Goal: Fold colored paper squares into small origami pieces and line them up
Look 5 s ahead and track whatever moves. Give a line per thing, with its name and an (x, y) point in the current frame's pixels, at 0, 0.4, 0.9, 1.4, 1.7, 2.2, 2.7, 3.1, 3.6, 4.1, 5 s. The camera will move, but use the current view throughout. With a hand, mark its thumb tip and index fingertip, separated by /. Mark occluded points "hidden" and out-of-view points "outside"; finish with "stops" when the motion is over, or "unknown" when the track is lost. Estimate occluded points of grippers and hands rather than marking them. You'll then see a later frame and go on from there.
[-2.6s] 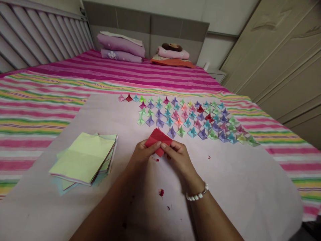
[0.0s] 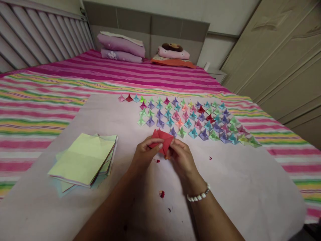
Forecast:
red origami paper: (162, 141) (164, 139) (166, 142) (166, 148) (164, 145) (164, 142) (167, 144) (167, 145) (161, 148) (168, 143) (160, 147)
left hand: (163, 144)/(164, 141) (165, 146)/(161, 136) (163, 145)/(162, 141) (164, 145)/(163, 146) (159, 140)/(163, 137) (161, 142)/(162, 137) (163, 142)/(164, 139) (163, 143)/(163, 139) (161, 150)/(163, 139) (167, 148)/(165, 140) (159, 139)/(160, 143)
right hand: (169, 141)/(167, 149) (166, 143)/(168, 148) (165, 144)/(166, 144) (167, 144)/(169, 144) (171, 141)/(171, 140) (172, 139)/(169, 143) (171, 141)/(170, 143) (165, 145)/(166, 145) (166, 148)/(162, 144) (172, 141)/(172, 141) (157, 151)/(162, 154)

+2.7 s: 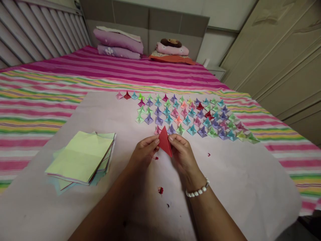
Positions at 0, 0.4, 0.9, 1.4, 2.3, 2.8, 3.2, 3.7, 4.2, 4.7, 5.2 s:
red origami paper: (165, 141) (165, 142) (160, 145) (166, 140) (159, 144) (159, 137) (160, 139) stops
left hand: (161, 139)/(163, 135) (161, 140)/(161, 136) (160, 147)/(162, 136) (165, 145)/(163, 137) (157, 135)/(158, 140) (160, 141)/(154, 134) (160, 141)/(160, 135) (158, 141)/(162, 140) (156, 141)/(159, 134) (157, 137)/(159, 135) (159, 142)/(161, 134)
right hand: (169, 137)/(168, 140) (163, 142)/(164, 141) (165, 144)/(160, 141) (170, 138)/(170, 137) (155, 147)/(160, 150) (159, 143)/(165, 148) (160, 144)/(163, 148) (162, 143)/(163, 148) (164, 139)/(164, 146) (160, 142)/(160, 149) (163, 142)/(164, 148)

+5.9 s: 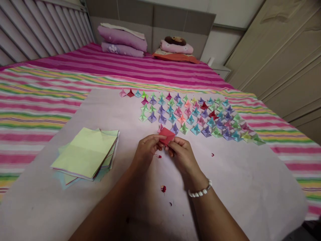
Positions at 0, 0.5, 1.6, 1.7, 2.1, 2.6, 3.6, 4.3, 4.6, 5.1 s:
red origami paper: (167, 136) (165, 135) (167, 137) (167, 138) (166, 140) (166, 142) (166, 140) (168, 142) (166, 140) (171, 142)
left hand: (161, 138)/(164, 139) (166, 142)/(163, 141) (165, 142)/(166, 135) (165, 143)/(166, 137) (164, 141)/(166, 141) (165, 140)/(165, 142) (163, 138)/(166, 133) (165, 140)/(164, 138) (168, 144)/(165, 138) (164, 145)/(172, 142)
right hand: (167, 142)/(167, 148) (168, 137)/(168, 143) (168, 141)/(172, 141) (169, 141)/(173, 140) (167, 142)/(169, 136) (169, 139)/(168, 141) (169, 138)/(169, 142) (168, 143)/(168, 140) (168, 143)/(166, 141) (172, 140)/(171, 137)

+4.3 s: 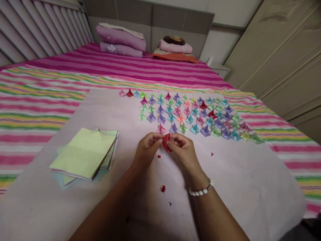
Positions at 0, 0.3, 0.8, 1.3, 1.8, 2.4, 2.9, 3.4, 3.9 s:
red origami paper: (167, 142) (165, 139) (170, 142) (164, 135) (161, 141) (157, 142) (163, 136) (164, 138) (163, 140)
left hand: (164, 140)/(163, 138) (167, 144)/(164, 138) (163, 145)/(171, 141) (163, 139)/(163, 138) (163, 136)/(160, 145) (156, 132)/(156, 141) (163, 139)/(158, 135) (166, 141)/(160, 138) (166, 143)/(162, 140)
right hand: (167, 142)/(167, 139) (167, 142)/(165, 141) (171, 139)/(170, 137) (164, 141)/(164, 140) (159, 144)/(161, 149) (157, 145)/(161, 151) (162, 141)/(166, 140) (164, 141)/(167, 137) (164, 143)/(165, 140)

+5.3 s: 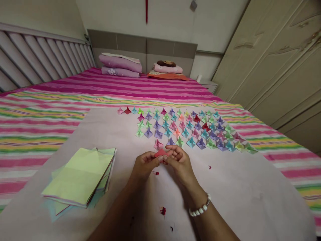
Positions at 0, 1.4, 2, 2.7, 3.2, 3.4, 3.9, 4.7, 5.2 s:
red origami paper: (162, 153) (164, 156) (162, 155) (163, 157) (163, 154) (163, 155) (162, 157) (161, 160) (165, 154)
right hand: (163, 155)/(166, 147) (163, 156)/(164, 157) (163, 157)/(163, 154) (165, 158)/(163, 151) (163, 156)/(164, 154) (162, 156)/(164, 156) (163, 157)/(166, 157) (164, 154)/(164, 154) (168, 151)/(168, 152)

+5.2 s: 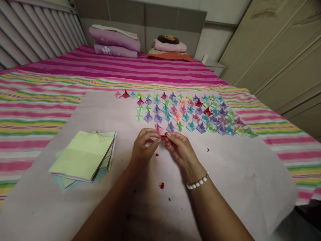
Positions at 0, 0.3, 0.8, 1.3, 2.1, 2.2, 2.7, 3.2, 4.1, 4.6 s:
red origami paper: (164, 137) (165, 138) (161, 140) (159, 144) stops
left hand: (160, 139)/(160, 137) (162, 141)/(163, 138) (157, 139)/(160, 137) (155, 143)/(159, 145) (155, 144)/(159, 145) (154, 144)/(158, 146) (156, 145)/(158, 145) (154, 144)/(157, 145) stops
right hand: (167, 133)/(167, 135) (166, 132)/(168, 139) (164, 137)/(163, 134) (162, 142)/(159, 144) (163, 144)/(160, 145) (162, 145)/(159, 145) (162, 146)/(160, 147) (162, 146)/(160, 148) (163, 147)/(162, 147) (164, 148)/(160, 146)

